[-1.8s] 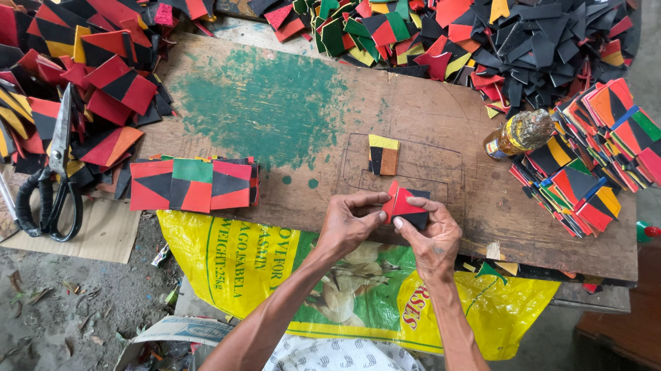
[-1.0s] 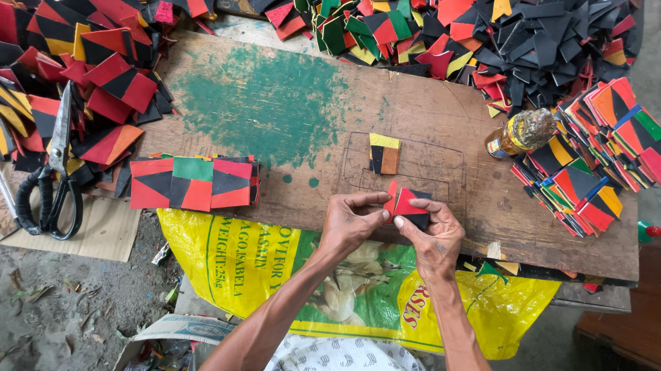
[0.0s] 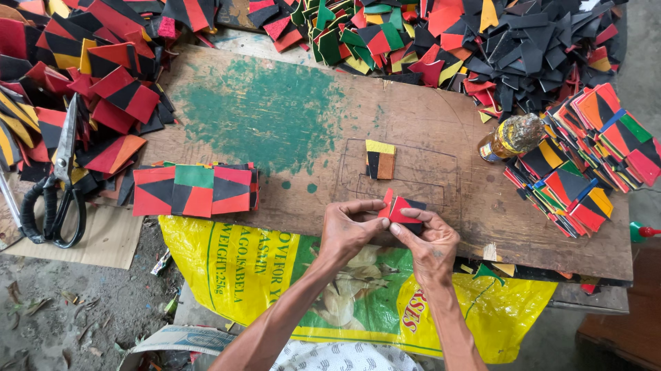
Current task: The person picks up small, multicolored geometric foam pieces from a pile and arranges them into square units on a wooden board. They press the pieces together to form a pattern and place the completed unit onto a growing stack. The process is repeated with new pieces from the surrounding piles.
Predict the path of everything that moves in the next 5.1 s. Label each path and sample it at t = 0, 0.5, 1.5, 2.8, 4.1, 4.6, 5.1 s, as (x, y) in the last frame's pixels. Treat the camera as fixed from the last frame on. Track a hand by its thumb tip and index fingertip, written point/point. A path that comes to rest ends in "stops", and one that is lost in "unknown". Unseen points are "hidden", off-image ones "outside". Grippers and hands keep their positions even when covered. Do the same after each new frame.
red and black foam patchwork piece: (403, 212) (400, 216) (398, 218) (393, 223) (390, 227) stops
left hand: (386, 221)/(382, 204) (384, 223)/(387, 203) (382, 221)/(386, 204) (380, 213)/(378, 190) (377, 217)/(378, 205) stops

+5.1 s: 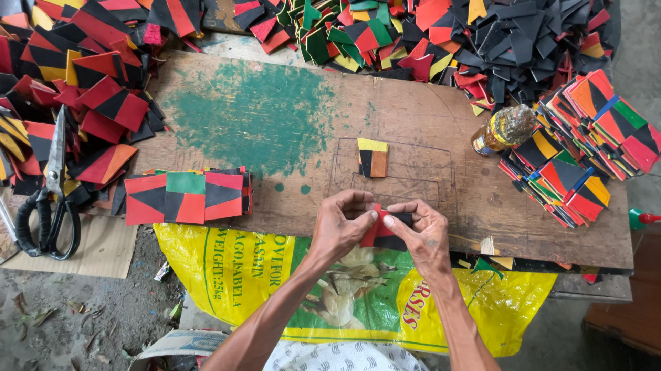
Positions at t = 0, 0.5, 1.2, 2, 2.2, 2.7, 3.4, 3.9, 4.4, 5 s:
red and black foam patchwork piece: (387, 227) (385, 228) (385, 231) (386, 225) (385, 226) (383, 226) (384, 227) (397, 211) (424, 201) (422, 202)
left hand: (374, 214)/(370, 201) (373, 212)/(363, 205) (374, 213)/(364, 209) (374, 216)/(366, 204) (375, 217)/(368, 204) (370, 207)/(365, 195) (375, 208)/(368, 202) (379, 223)/(366, 203) (370, 166)/(376, 130) (373, 170)/(372, 140)
right hand: (388, 221)/(391, 212) (389, 221)/(391, 215) (387, 224)/(391, 217) (387, 220)/(394, 195) (386, 220)/(394, 196) (384, 218)/(385, 209) (383, 219)/(386, 211) (394, 212)/(395, 201) (415, 208)/(418, 198) (414, 208)/(415, 199)

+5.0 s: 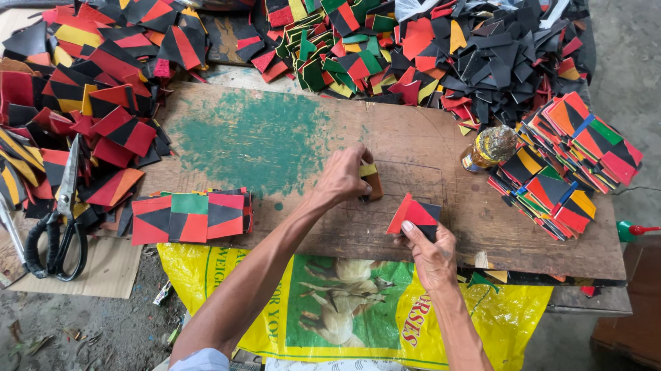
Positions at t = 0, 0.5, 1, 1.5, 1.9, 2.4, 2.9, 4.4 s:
red and black foam patchwork piece: (415, 218) (416, 220) (412, 217) (402, 214) (402, 214) (402, 214) (401, 215) (396, 220)
black and brown foam piece with green/yellow strip: (369, 180) (361, 177) (365, 205) (367, 213) (369, 212) (369, 212) (369, 213) (365, 218)
left hand: (368, 188)/(366, 159) (367, 183)/(363, 173) (360, 215)/(360, 204) (365, 225)/(364, 206) (366, 225)/(362, 204) (367, 225)/(363, 205) (367, 226)/(363, 206) (371, 231)/(367, 207)
right hand: (407, 225)/(408, 215) (406, 229)/(408, 219) (401, 225)/(404, 216) (391, 224)/(394, 211) (390, 226)/(393, 211) stops

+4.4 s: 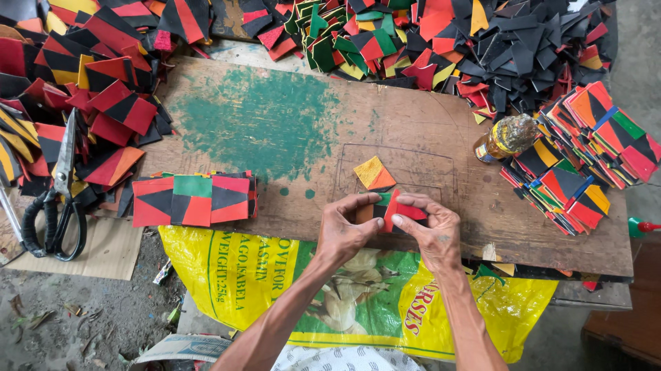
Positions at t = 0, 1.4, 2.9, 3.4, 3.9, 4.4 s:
red and black foam patchwork piece: (406, 212) (400, 219) (399, 227) (397, 227) (396, 228) (402, 223)
black and brown foam piece with green/yellow strip: (374, 209) (370, 216) (368, 222) (366, 222) (366, 223) (370, 216)
right hand: (396, 221)/(401, 204) (391, 222)/(398, 205) (396, 213)/(406, 187) (394, 214)/(404, 191) (393, 215)/(403, 193) (394, 219)/(410, 187)

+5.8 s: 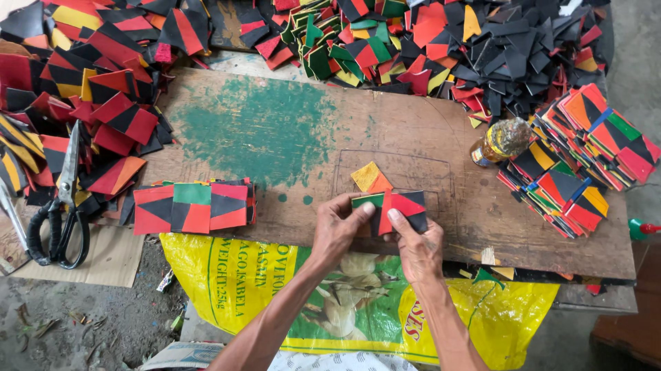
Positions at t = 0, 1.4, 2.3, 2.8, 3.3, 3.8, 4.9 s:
red and black foam patchwork piece: (403, 212) (406, 214) (409, 204) (452, 209) (454, 212) (455, 212) (447, 212)
black and brown foam piece with green/yellow strip: (368, 212) (370, 216) (372, 210) (414, 207) (418, 206) (418, 207) (410, 207)
yellow, orange and black foam piece: (372, 179) (372, 179) (372, 179) (380, 183) (385, 197) (364, 200) (362, 196)
left hand: (371, 209)/(372, 202) (375, 217)/(372, 201) (375, 208)/(369, 198) (371, 189)/(367, 168) (381, 205)/(380, 176) (338, 215)/(360, 205) (363, 206)/(347, 173)
right hand: (394, 214)/(394, 207) (385, 221)/(385, 221) (386, 220)/(389, 222) (413, 220)/(417, 213) (418, 220)/(421, 214) (419, 221)/(419, 217) (407, 221)/(412, 217)

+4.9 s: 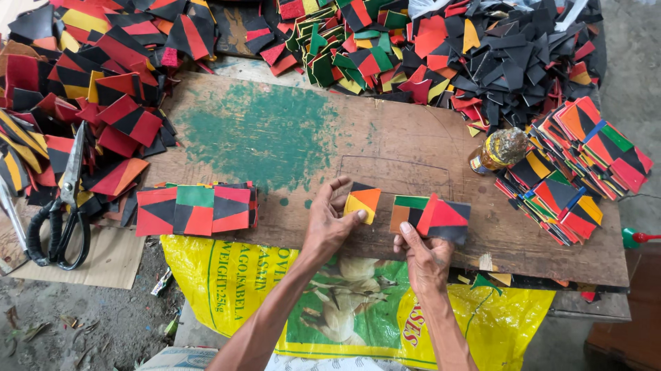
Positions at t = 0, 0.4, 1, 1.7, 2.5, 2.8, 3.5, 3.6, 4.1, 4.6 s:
red and black foam patchwork piece: (444, 220) (439, 215) (436, 216) (436, 217) (435, 215) (435, 215) (434, 215) (432, 216) (430, 217) (428, 220)
black and brown foam piece with green/yellow strip: (408, 214) (402, 209) (401, 210) (401, 208) (400, 208) (400, 208) (400, 208) (399, 208) stops
left hand: (363, 213)/(348, 180) (374, 219)/(374, 197) (376, 218)/(374, 194) (375, 217)/(373, 194) (374, 217)/(373, 194) (374, 217)/(372, 193) (375, 214)/(367, 193) stops
right hand: (406, 228)/(410, 224) (400, 220)/(407, 210) (398, 220)/(403, 213) (397, 218)/(405, 212) (395, 217)/(402, 211) (395, 217)/(403, 210) (391, 220)/(403, 209) (390, 221)/(403, 209) stops

